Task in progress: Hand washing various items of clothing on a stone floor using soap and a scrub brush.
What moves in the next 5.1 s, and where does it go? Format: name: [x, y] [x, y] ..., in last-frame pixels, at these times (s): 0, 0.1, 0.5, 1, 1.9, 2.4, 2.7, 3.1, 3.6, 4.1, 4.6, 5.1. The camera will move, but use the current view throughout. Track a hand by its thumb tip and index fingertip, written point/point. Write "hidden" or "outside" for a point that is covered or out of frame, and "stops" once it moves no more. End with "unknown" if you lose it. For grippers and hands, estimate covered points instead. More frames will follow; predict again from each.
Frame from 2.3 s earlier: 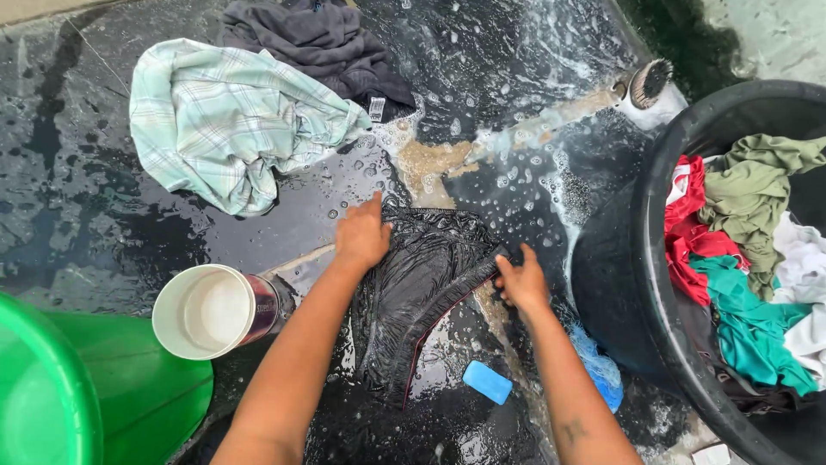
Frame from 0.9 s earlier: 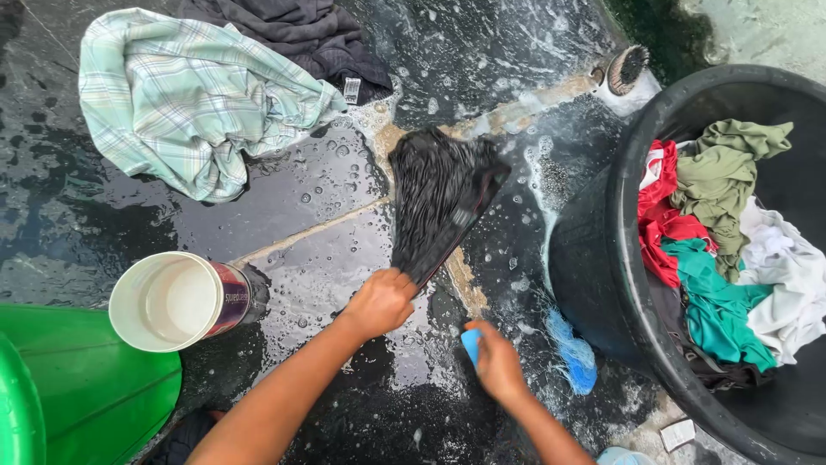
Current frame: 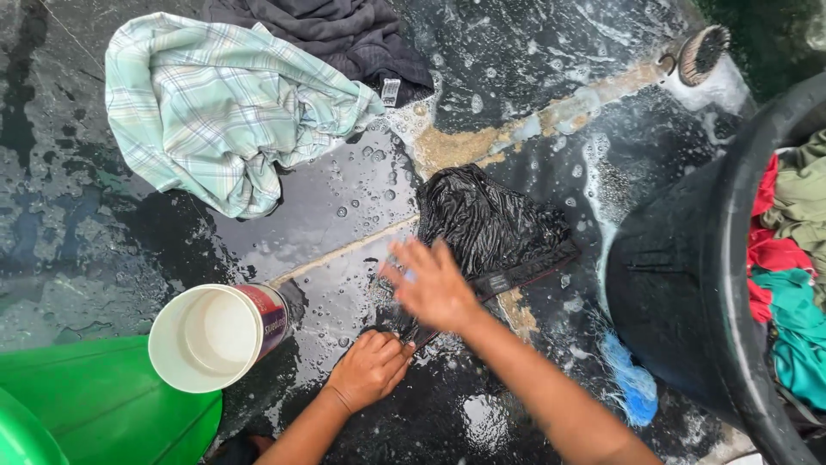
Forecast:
black underwear: [488, 239] [478, 264] [486, 248] [469, 267] [481, 254] [472, 257] [459, 270] [465, 260] [468, 257] [474, 252] [474, 257] [486, 251]
blue soap bar: [409, 275] [436, 224] [450, 254] [473, 216] [512, 247] [512, 247] [512, 247] [509, 221] [525, 230] [534, 345] stops
blue mesh scrubber: [632, 381] [632, 381] [632, 381] [632, 381] [632, 381] [632, 381] [632, 381] [632, 381] [632, 381] [613, 355] [616, 393] [408, 277]
left hand: [405, 364]/[411, 344] [408, 365]/[410, 347] [407, 364]/[410, 351] [411, 365]/[412, 348] [398, 364]/[404, 345] [394, 377]/[391, 370] [400, 365]/[405, 346] [400, 364]/[405, 344] [401, 360]/[407, 340] [394, 362]/[409, 335] [399, 362]/[411, 335] [391, 367]/[400, 338]
right hand: [398, 296]/[383, 261] [429, 228]/[429, 191] [403, 329]/[388, 283] [487, 226]/[477, 200] [390, 314]/[397, 271] [385, 313]/[392, 260] [449, 196]/[473, 159] [494, 250]/[503, 214] [530, 253]/[522, 215] [610, 372]/[622, 345] [604, 386]/[641, 376] [406, 307]/[404, 295]

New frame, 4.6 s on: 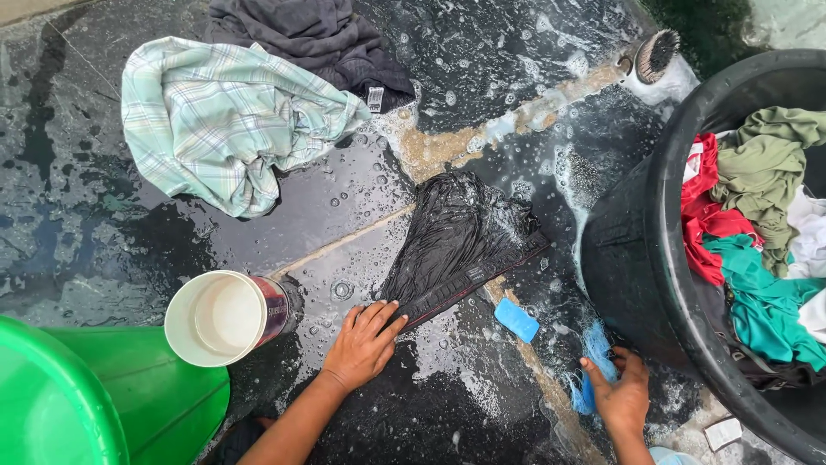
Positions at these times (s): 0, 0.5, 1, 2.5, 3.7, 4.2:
black underwear: [458, 242] [469, 237] [472, 239] [470, 245] [454, 262] [448, 257]
blue mesh scrubber: [595, 364] [397, 260] [385, 272] [360, 281] [539, 204] [483, 150]
left hand: [392, 343]/[403, 317] [385, 350]/[392, 321] [378, 352]/[380, 331] [373, 356]/[374, 341] [372, 363]/[376, 338] [379, 358]/[380, 336]
right hand: [584, 361]/[618, 350] [397, 294]/[395, 282] [431, 263]/[434, 258] [408, 287]/[407, 285] [536, 220]/[529, 232] [481, 172]/[482, 166]

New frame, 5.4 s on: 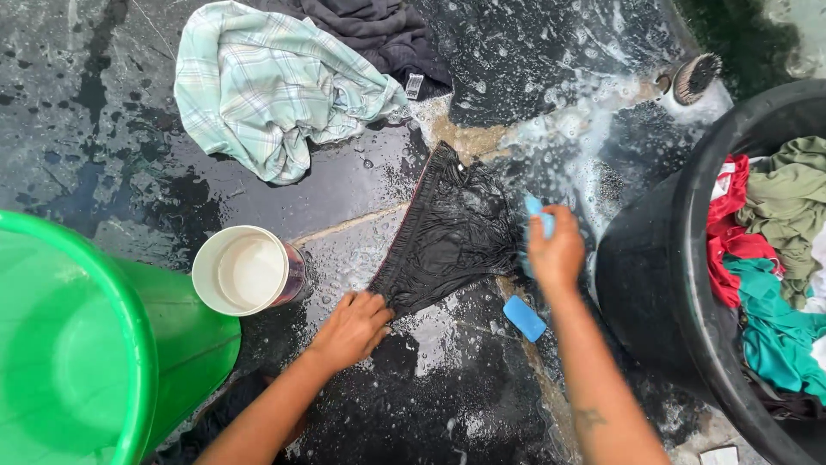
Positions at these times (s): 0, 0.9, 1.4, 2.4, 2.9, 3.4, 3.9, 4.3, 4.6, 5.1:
black underwear: [445, 236] [450, 230] [455, 243] [456, 235] [453, 236] [449, 241] [451, 245] [424, 251] [429, 255] [430, 255]
blue mesh scrubber: [538, 220] [441, 242] [391, 262] [355, 265] [358, 267] [381, 255] [390, 271] [485, 227] [495, 227] [505, 222]
left hand: [385, 330]/[389, 312] [371, 334]/[362, 325] [358, 325]/[347, 323] stops
right hand: [535, 219]/[547, 212] [453, 269]/[451, 268] [410, 286]/[410, 284] [384, 289]/[383, 289] [370, 303]/[369, 300] [366, 289]/[363, 283] [378, 306]/[374, 303] [455, 249]/[457, 249] [494, 249]/[495, 245] [493, 246]/[494, 243]

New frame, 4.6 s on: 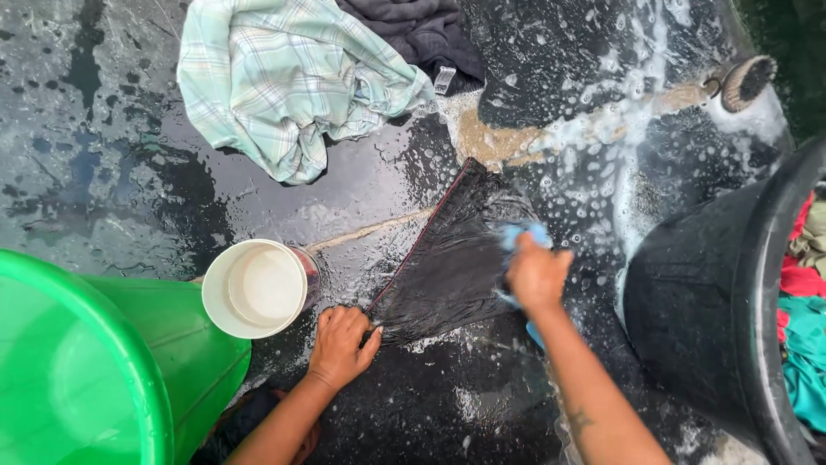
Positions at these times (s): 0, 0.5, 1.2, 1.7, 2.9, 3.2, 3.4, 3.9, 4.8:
black underwear: [452, 262] [453, 262] [478, 253] [487, 246] outside outside outside outside outside
blue mesh scrubber: [524, 238] [535, 233] [385, 269] [406, 267] [600, 312] stops
left hand: [379, 333]/[367, 331] [379, 331]/[367, 331] [379, 334]/[367, 333] [388, 337]/[374, 322] outside [423, 445]/[441, 415] outside/[508, 431] outside [291, 430]/[274, 395]
right hand: [518, 257]/[520, 254] [517, 253]/[518, 249] [392, 302]/[390, 296] [396, 295]/[396, 294] [492, 369]/[501, 354] [504, 448]/[510, 406] outside/[529, 432] outside outside

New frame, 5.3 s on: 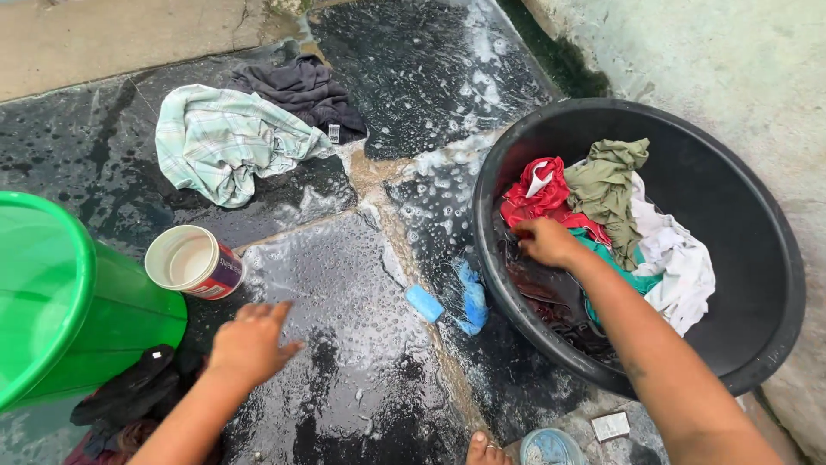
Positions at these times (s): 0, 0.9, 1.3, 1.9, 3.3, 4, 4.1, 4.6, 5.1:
gray shorts: [542, 274] [597, 227] [697, 155] [703, 197] [534, 89] [316, 205] [316, 205] [318, 207] [319, 225]
white plastic tub with red and purple label: [194, 262] [194, 262] [194, 262] [194, 262] [194, 262] [197, 243] [192, 230] [173, 229] [173, 229]
left hand: [300, 347]/[286, 300] [415, 320]/[407, 282] [554, 255]/[547, 183] [562, 252]/[545, 225] [298, 66]/[310, 12] [229, 276]/[233, 249] [227, 266]/[226, 235] [312, 300]/[296, 272] [259, 326]/[279, 302]
right hand: [520, 249]/[512, 240] [673, 142]/[681, 143] outside [763, 45]/[776, 51] outside [374, 250]/[372, 234] [369, 243]/[363, 216] [378, 240]/[376, 217] [370, 254]/[391, 230]

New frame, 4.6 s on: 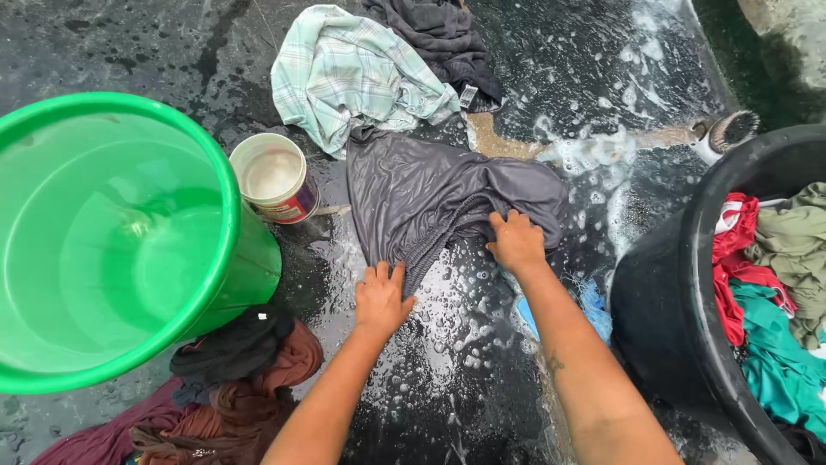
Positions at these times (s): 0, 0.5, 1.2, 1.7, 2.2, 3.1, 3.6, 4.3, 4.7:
blue soap bar: [528, 316] [528, 316] [528, 316] [528, 316] [528, 316] [530, 327] [558, 337] [594, 298] [608, 367]
gray shorts: [436, 194] [441, 219] [447, 261] [546, 240] [608, 69] [486, 206] stops
white plastic tub with red and purple label: [274, 177] [274, 177] [274, 177] [274, 177] [274, 177] [263, 174] [373, 360] [307, 194] [287, 183]
left hand: [413, 299]/[399, 262] [363, 322]/[387, 299] [322, 322]/[326, 308] [230, 92]/[213, 58] outside [303, 209]/[286, 180] [385, 341]/[401, 318] [322, 222]/[321, 213] [462, 274]/[439, 238]
right hand: [493, 245]/[495, 218] [486, 261]/[512, 238] [577, 271]/[565, 256] outside outside [530, 342]/[543, 316] [559, 348]/[558, 316] [583, 284]/[589, 292] [597, 354]/[606, 357]

